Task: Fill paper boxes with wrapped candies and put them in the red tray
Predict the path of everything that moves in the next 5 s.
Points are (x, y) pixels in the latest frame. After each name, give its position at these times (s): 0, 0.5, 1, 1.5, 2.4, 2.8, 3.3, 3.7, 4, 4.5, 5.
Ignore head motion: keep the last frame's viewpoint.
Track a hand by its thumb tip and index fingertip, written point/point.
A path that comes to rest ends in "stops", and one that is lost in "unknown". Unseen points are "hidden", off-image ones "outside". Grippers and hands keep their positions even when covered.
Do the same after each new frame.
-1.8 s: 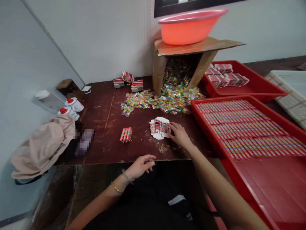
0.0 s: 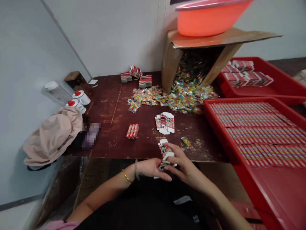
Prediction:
red printed paper box: (165, 163) (163, 171) (165, 199) (163, 204) (159, 191) (156, 166) (156, 170) (156, 165) (167, 168) (165, 168) (164, 174)
red printed paper box: (164, 148) (164, 148) (164, 148) (164, 148) (164, 148) (168, 150) (174, 120) stops
clear packet of colorful candies: (186, 142) (186, 142) (186, 142) (186, 142) (186, 142) (186, 142) (185, 147) (183, 152) (186, 161) hidden hidden
left hand: (172, 183)/(173, 174) (166, 166)/(161, 157) (167, 190)/(164, 185) (164, 196)/(172, 200) (158, 188)/(162, 172) (153, 170)/(152, 158) (158, 179)/(159, 171) (160, 172)/(159, 167) (170, 170)/(169, 165) (169, 179)/(168, 168) (164, 164)/(170, 172)
right hand: (168, 166)/(164, 166) (168, 166)/(171, 155) (170, 187)/(168, 186) (164, 194)/(158, 186) (160, 193)/(159, 173) (170, 167)/(165, 158) (180, 132)/(176, 124) (188, 166)/(185, 155) (191, 163)/(187, 160) (169, 164)/(167, 162) (171, 171)/(166, 164)

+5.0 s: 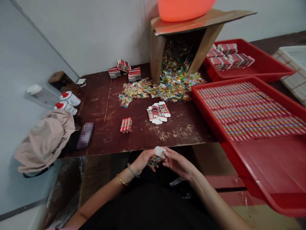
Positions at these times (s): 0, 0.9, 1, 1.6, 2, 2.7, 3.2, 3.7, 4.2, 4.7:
red printed paper box: (156, 158) (148, 156) (149, 146) (130, 127) (132, 129) (129, 124) stops
red printed paper box: (164, 110) (164, 110) (164, 110) (164, 110) (164, 110) (164, 110) (164, 110) (147, 142) (148, 161) (154, 152)
left hand: (157, 150)/(163, 156) (151, 150)/(155, 151) (152, 149)/(153, 145) (121, 126)/(124, 127) (127, 126)/(121, 121) (124, 126)/(122, 122) (123, 136)/(120, 129) (152, 144)/(154, 143) (153, 165)/(154, 164) (157, 146)/(154, 141)
right hand: (163, 154)/(159, 150) (155, 152)/(150, 144) (151, 150)/(151, 138) (131, 125)/(132, 120) (130, 134)/(132, 123) (134, 128)/(133, 117) (170, 114)/(169, 113) (153, 147)/(148, 140) (152, 158)/(153, 160) (158, 144)/(161, 138)

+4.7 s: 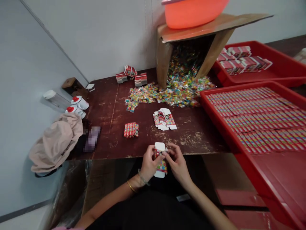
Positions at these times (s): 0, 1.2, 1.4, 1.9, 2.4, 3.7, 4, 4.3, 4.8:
red printed paper box: (161, 160) (166, 195) (163, 195) (159, 171) (164, 162) (157, 157) (156, 157) (150, 154) (137, 128)
left hand: (164, 154)/(160, 148) (167, 181)/(171, 182) (162, 183)/(171, 179) (159, 171)/(160, 157) (162, 163)/(162, 157) (158, 150)/(163, 154) (159, 157)/(164, 153) (156, 154)/(157, 149) (124, 137)/(121, 129)
right hand: (165, 152)/(168, 145) (167, 175)/(169, 189) (160, 180)/(158, 185) unknown

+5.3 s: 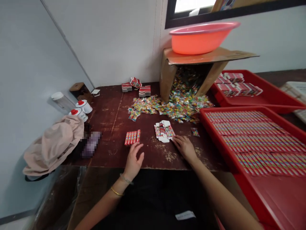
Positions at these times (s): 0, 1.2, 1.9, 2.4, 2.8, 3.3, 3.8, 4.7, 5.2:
red printed paper box: (170, 133) (160, 173) (157, 207) (153, 208) (151, 189) (165, 172) (160, 167) (159, 174) (154, 178)
clear packet of colorful candies: (195, 132) (195, 132) (195, 132) (195, 132) (195, 132) (194, 132) (178, 168) hidden hidden
left hand: (143, 153)/(143, 145) (165, 170)/(160, 167) (156, 195)/(156, 187) (150, 197)/(159, 197) (152, 182)/(153, 173) (168, 180)/(168, 171) (165, 174)/(164, 167) (161, 169)/(164, 170) (159, 177)/(161, 172)
right hand: (174, 141)/(173, 139) (165, 169)/(166, 161) (161, 199)/(158, 195) (152, 194)/(149, 197) (156, 198)/(155, 177) (188, 136)/(189, 131) (181, 168)/(177, 164) (162, 170)/(157, 167) (160, 169)/(155, 165)

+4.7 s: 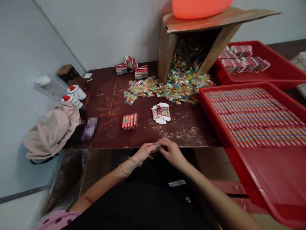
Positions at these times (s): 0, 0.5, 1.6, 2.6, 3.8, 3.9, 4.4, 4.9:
red printed paper box: (156, 151) (151, 155) (138, 121) stops
red printed paper box: hidden hidden (163, 112) (148, 139) (159, 163) (158, 167) (155, 176) (152, 178)
left hand: (157, 147)/(160, 148) (155, 153)/(157, 149) (123, 132)/(122, 127) (151, 139)/(155, 138) (159, 158)/(157, 152) (159, 162)/(158, 158) (154, 172)/(153, 162) (151, 169)/(159, 171)
right hand: (158, 147)/(154, 145) (156, 146)/(151, 143) (148, 116)/(147, 111) (156, 147)/(151, 141) (164, 159)/(166, 154) (164, 162)/(163, 161) (158, 172)/(153, 163) (152, 166)/(151, 170)

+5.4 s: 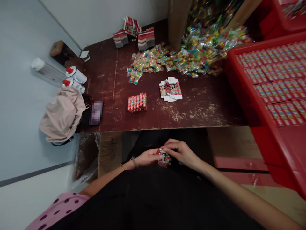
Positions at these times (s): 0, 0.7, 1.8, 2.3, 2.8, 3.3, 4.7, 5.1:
red printed paper box: (164, 158) (172, 138) (166, 131) (169, 135) (162, 135) (149, 98) (145, 97) (145, 97)
red printed paper box: hidden hidden hidden hidden hidden (173, 88) (158, 136) (159, 132)
left hand: (164, 156)/(169, 154) (172, 142)/(173, 137) (163, 120)/(172, 128) (169, 129)/(173, 131) (168, 130)/(170, 130) (136, 112)/(131, 102) (167, 142)/(167, 133) (166, 137)/(167, 135)
right hand: (165, 149)/(161, 151) (179, 98)/(175, 96) (177, 126)/(172, 123) (172, 132)/(167, 129) (170, 127)/(164, 123) (149, 96)/(148, 95) unknown

